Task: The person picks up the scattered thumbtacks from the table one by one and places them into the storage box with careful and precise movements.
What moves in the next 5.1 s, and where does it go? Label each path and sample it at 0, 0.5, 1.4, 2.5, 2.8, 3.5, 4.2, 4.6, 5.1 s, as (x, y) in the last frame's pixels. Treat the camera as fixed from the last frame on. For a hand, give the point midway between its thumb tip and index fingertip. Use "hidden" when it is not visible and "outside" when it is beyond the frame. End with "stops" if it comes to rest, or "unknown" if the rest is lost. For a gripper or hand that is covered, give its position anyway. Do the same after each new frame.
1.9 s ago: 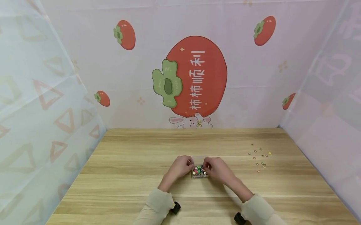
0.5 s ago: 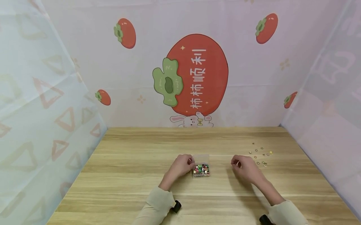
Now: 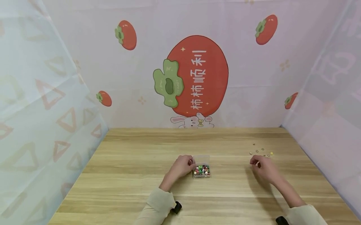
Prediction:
small round thumbtack: hidden (260, 170) (258, 167) (222, 167) (215, 166) (203, 169) hidden hidden hidden
right hand: (249, 167) (259, 171) (256, 169) (221, 167) (213, 167) (201, 170) (201, 169) (214, 168) (232, 167)

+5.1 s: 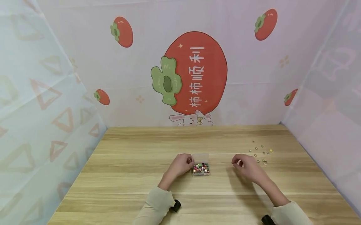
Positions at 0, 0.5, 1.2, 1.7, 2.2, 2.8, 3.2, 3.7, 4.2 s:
small round thumbtack: (266, 162) (266, 162) (266, 162) (265, 162) (265, 161) (265, 161) (264, 161) (250, 161) (232, 161)
right hand: (231, 166) (251, 165) (268, 163) (264, 163) (265, 162) (265, 162) (264, 161) (250, 162) (231, 163)

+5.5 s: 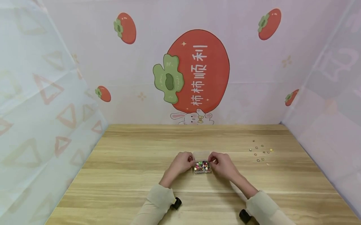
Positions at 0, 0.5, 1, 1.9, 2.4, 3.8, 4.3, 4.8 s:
small round thumbtack: (267, 164) (267, 164) (267, 164) (267, 164) (267, 163) (256, 158) (241, 156) (227, 157)
right hand: (207, 164) (216, 165) (236, 164) (267, 163) (266, 165) (254, 160) (240, 158) (225, 158)

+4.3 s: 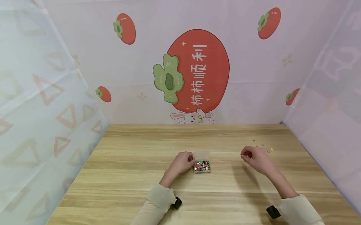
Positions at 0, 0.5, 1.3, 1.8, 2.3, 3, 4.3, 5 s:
small round thumbtack: (241, 156) (227, 157) (208, 161) (206, 161) hidden hidden hidden hidden
small round thumbtack: (258, 160) (258, 160) (258, 160) (258, 160) (258, 160) hidden (259, 161) (243, 159)
right hand: (240, 157) (225, 158) (206, 163) (205, 163) (219, 160) (251, 158) (260, 163) (241, 160)

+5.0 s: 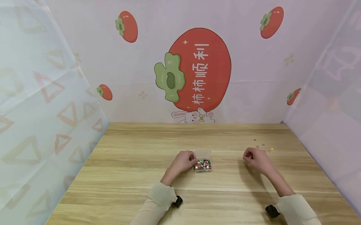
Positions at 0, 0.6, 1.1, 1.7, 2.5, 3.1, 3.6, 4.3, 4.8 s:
small round thumbtack: (244, 158) (227, 159) (214, 160) (203, 160) hidden hidden hidden hidden hidden
right hand: (242, 159) (225, 160) (212, 161) (201, 162) (216, 160) (239, 159) (258, 157) (264, 159) (267, 160)

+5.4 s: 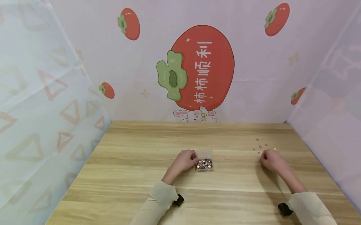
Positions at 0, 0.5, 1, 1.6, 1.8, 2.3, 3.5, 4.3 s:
small round thumbtack: (261, 161) (251, 159) (236, 159) (215, 160) (212, 160) (204, 160) hidden hidden
right hand: (262, 161) (251, 160) (235, 160) (215, 162) (210, 162) (203, 162) (244, 154) (259, 154)

